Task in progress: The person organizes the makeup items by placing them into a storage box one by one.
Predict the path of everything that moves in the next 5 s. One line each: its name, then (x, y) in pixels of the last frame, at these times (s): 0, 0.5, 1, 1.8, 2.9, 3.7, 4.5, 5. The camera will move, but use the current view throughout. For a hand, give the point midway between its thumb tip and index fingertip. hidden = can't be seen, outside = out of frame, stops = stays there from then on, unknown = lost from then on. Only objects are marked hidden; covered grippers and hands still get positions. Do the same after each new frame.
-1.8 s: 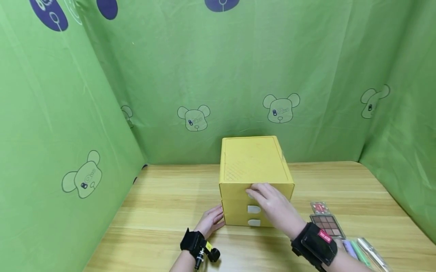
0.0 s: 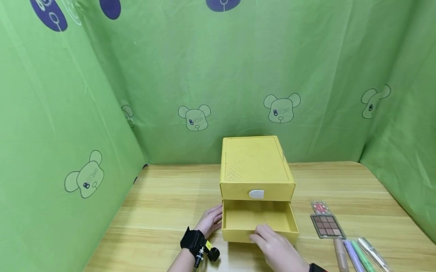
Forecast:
yellow plastic drawer: (259, 222) (260, 230) (260, 235) stops
small pink blush compact: (320, 208) (320, 208) (320, 208) (320, 208) (320, 208) (318, 205) (318, 181) (269, 194)
right hand: (265, 236) (257, 265) outside (269, 266) (326, 199) (324, 202) (324, 181) (275, 194)

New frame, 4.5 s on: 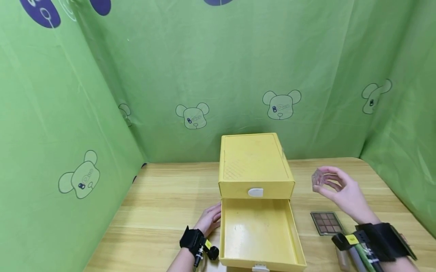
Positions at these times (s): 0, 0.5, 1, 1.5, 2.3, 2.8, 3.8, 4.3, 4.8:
small pink blush compact: (318, 179) (268, 193) (241, 217) (236, 222) stops
right hand: (324, 178) (275, 192) (248, 216) (246, 223) (244, 223) (242, 220) (326, 187) (328, 212) (328, 220)

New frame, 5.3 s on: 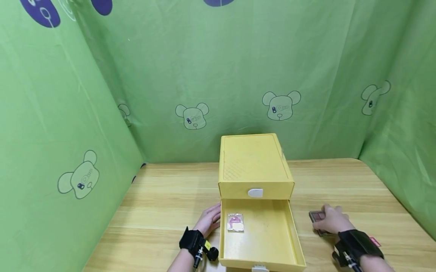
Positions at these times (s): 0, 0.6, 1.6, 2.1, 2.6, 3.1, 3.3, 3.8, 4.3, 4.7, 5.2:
nine-color eyeshadow palette: (325, 212) (324, 195) (266, 213) (260, 226) stops

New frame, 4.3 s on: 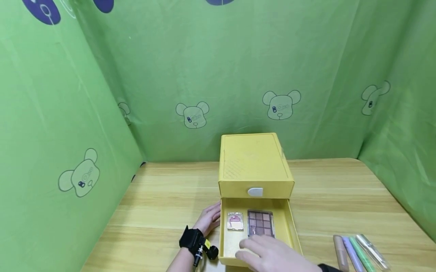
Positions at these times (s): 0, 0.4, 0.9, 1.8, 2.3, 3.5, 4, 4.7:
yellow plastic drawer: (260, 234) (260, 234) (260, 234) (258, 221) (257, 209) (255, 206) stops
right hand: (249, 258) outside outside (259, 247) (263, 218) (258, 215) (265, 219) (264, 221)

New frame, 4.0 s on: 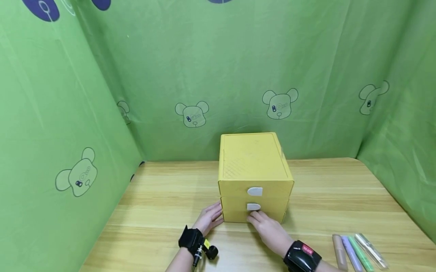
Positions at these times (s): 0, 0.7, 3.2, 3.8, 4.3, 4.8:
yellow plastic drawer: (254, 218) (254, 219) (257, 243) stops
right hand: (264, 219) (263, 220) (270, 258) (334, 226) (342, 239) (338, 232)

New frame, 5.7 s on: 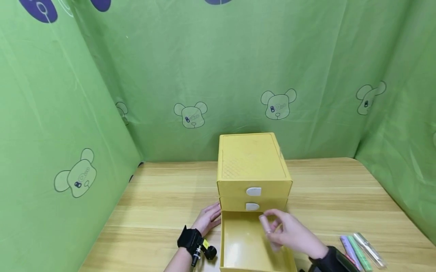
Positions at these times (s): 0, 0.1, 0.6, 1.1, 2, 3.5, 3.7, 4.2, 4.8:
beige-brown makeup tube: (270, 233) (261, 234) (241, 237) (232, 234) (226, 236) stops
right hand: (274, 225) (267, 226) (247, 230) (241, 229) (236, 230) (257, 234) (264, 231) (310, 212) (346, 228)

